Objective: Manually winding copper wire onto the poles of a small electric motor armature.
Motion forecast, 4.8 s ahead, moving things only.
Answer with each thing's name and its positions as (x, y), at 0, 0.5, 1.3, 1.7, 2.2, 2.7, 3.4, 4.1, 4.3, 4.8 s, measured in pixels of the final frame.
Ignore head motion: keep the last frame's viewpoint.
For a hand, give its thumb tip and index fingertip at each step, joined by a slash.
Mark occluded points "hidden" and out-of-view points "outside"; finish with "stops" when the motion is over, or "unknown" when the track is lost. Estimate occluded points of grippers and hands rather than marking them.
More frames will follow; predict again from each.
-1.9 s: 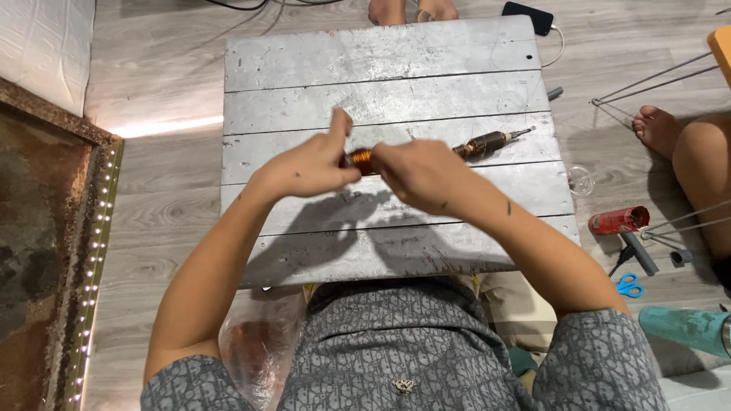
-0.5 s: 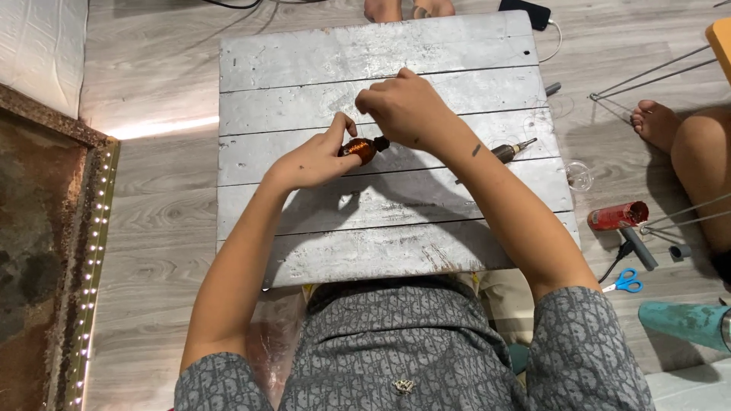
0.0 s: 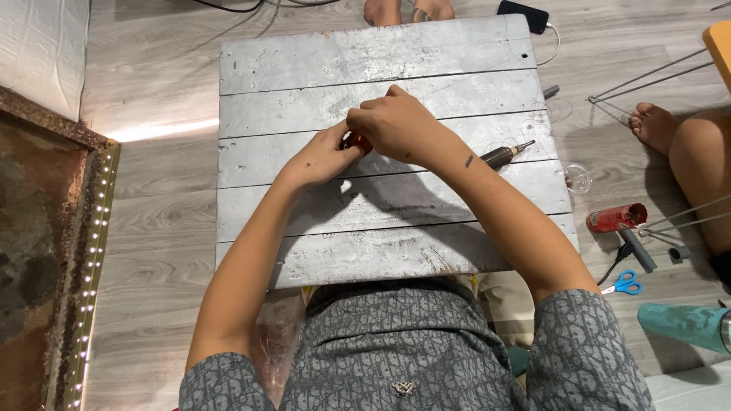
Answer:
copper-wound motor armature: (358, 142) (346, 117) (357, 78) (428, 59) (415, 55) (393, 46) (226, 76) (283, 75) (289, 82) (256, 80)
thin copper wire strand: hidden hidden (440, 72) (494, 32) hidden hidden (404, 58) (366, 83) (353, 91) (316, 116)
left hand: (360, 153)/(362, 136) (354, 118)/(355, 113) (371, 82)/(368, 78) (447, 59)/(441, 58) (430, 53)/(425, 60) (405, 41)/(404, 43) (225, 58)/(232, 75) (296, 56)/(293, 74) (300, 63)/(302, 76) (253, 51)/(270, 68)
right hand: (359, 126)/(358, 128) (367, 127)/(367, 132) (490, 77)/(488, 70) (549, 13)/(536, 23) (551, 14)/(541, 25) outside (547, 34)/(559, 50) (399, 96)/outside (354, 110)/(398, 15) (337, 115)/(340, 128)

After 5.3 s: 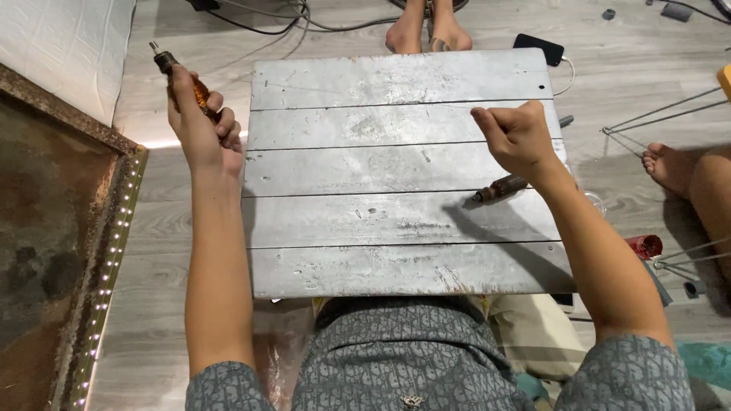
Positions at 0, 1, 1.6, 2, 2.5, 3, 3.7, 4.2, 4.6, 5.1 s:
copper-wound motor armature: (192, 91) (374, 118) (392, 151) (378, 145) (374, 136) (388, 178) (365, 137) (398, 192) (373, 138) (394, 191)
thin copper wire strand: (343, 95) hidden hidden hidden hidden hidden hidden (404, 165) stops
left hand: (176, 70)/(198, 86) (408, 123)/(380, 110) (397, 166)/(388, 141) (391, 168)/(385, 130) (366, 144)/(368, 124) (383, 186)/(392, 164) (360, 141)/(356, 123) (395, 198)/(394, 177) (364, 146)/(358, 125) (383, 189)/(388, 171)
right hand: (477, 110)/(513, 141) (405, 141)/(390, 103) (400, 145)/(394, 147) (390, 163)/(390, 166) (391, 161)/(385, 162) (422, 168)/(408, 162) (394, 168)/(383, 166) (414, 146)/(411, 156) (398, 163)/(393, 168) (417, 146)/(411, 153)

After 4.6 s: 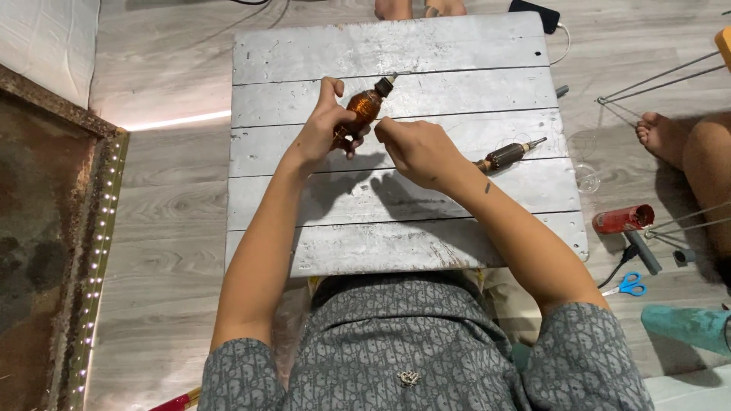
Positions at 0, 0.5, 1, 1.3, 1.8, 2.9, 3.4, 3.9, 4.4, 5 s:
copper-wound motor armature: (362, 108) (386, 165) (359, 114) (379, 168) (361, 110) (372, 130) (339, 85) (358, 123) (375, 140) (377, 159)
thin copper wire strand: (395, 136) (394, 135) (391, 137) (390, 138) hidden hidden (360, 118) (383, 121) (386, 126) (390, 132)
left hand: (353, 117)/(346, 95) (375, 164)/(379, 145) (349, 123)/(344, 96) (368, 165)/(372, 142) (350, 120)/(347, 97) (365, 138)/(366, 119) (331, 97)/(318, 84) (347, 132)/(347, 101) (374, 143)/(368, 128) (366, 163)/(373, 138)
right hand: (389, 135)/(384, 141) (409, 116)/(403, 124) (383, 137)/(382, 145) (406, 122)/(398, 128) (388, 140)/(382, 143) (385, 129)/(377, 134) (372, 135)/(372, 138) (389, 125)/(389, 142) (386, 136)/(397, 141) (400, 112)/(399, 120)

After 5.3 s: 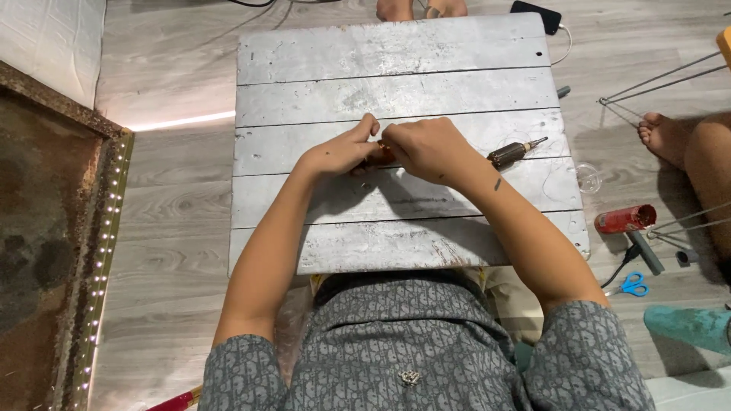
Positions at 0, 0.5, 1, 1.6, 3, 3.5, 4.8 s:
copper-wound motor armature: (382, 153) (366, 123) (378, 124) (384, 163) (371, 114) (318, 80) (356, 184)
thin copper wire strand: hidden hidden hidden (391, 138) hidden (363, 106) (400, 122)
left hand: (383, 153)/(377, 140) (355, 128)/(355, 105) (374, 129)/(365, 115) (383, 166)/(380, 145) (367, 118)/(354, 105) (303, 92)/(321, 68) (339, 181)/(363, 170)
right hand: (393, 139)/(394, 143) (387, 140)/(388, 147) (397, 134)/(393, 138) (410, 126)/(395, 132) (385, 142)/(389, 144) (399, 123)/(393, 127) (438, 71)/(431, 89)

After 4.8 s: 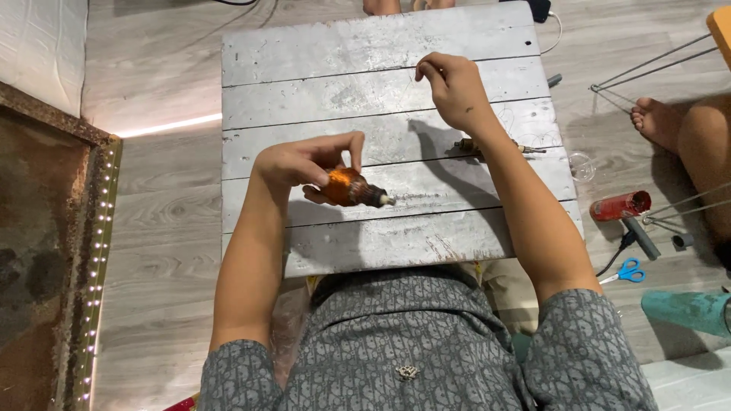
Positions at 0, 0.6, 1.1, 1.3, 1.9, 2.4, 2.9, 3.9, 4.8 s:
copper-wound motor armature: (344, 186) (368, 155) (297, 69) (283, 62) (283, 62) (398, 178) (350, 103) (363, 128) (375, 158)
thin copper wire strand: (388, 119) (407, 94) (350, 97) (346, 94) (352, 93) (402, 145) (371, 122) hidden (384, 133)
left hand: (326, 184)/(350, 171) (367, 156)/(360, 140) (291, 76)/(279, 73) (278, 75)/(266, 71) (277, 79)/(268, 72) (396, 179)/(389, 164) (336, 108)/(329, 88) (349, 135)/(348, 105) (371, 162)/(376, 144)
right hand: (425, 65)/(419, 83) (447, 52)/(436, 70) (397, 115)/(386, 125) (397, 107)/(386, 121) (403, 105)/(398, 125) (409, 113)/(401, 125) (382, 125)/(376, 141) (396, 116)/(387, 127) (399, 114)/(392, 126)

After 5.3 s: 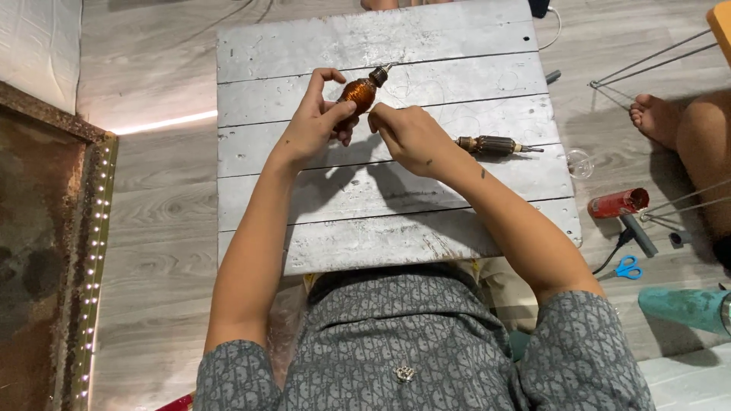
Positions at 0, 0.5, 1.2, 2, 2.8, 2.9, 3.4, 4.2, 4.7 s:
copper-wound motor armature: (356, 97) (359, 99) (331, 76) (208, 56) (146, 98) (143, 104) (138, 102) (140, 96) (153, 94)
thin copper wire strand: (372, 112) (372, 112) (371, 96) (318, 84) (317, 70) (321, 70) (338, 67) (294, 95) (263, 115)
left hand: (354, 104)/(344, 86) (365, 106)/(372, 88) (336, 80)/(338, 57) (197, 51)/(212, 47) (130, 99)/(149, 94) (127, 104)/(145, 98) (123, 104)/(144, 98) (126, 101)/(143, 93) (137, 92)/(162, 100)
right hand: (380, 126)/(376, 129) (375, 126)/(366, 126) (413, 103)/(386, 63) (400, 93)/(407, 116) (471, 40)/(492, 71) (483, 37)/(494, 69) (523, 35)/(533, 67) (334, 138)/(320, 82) (350, 130)/(377, 145)

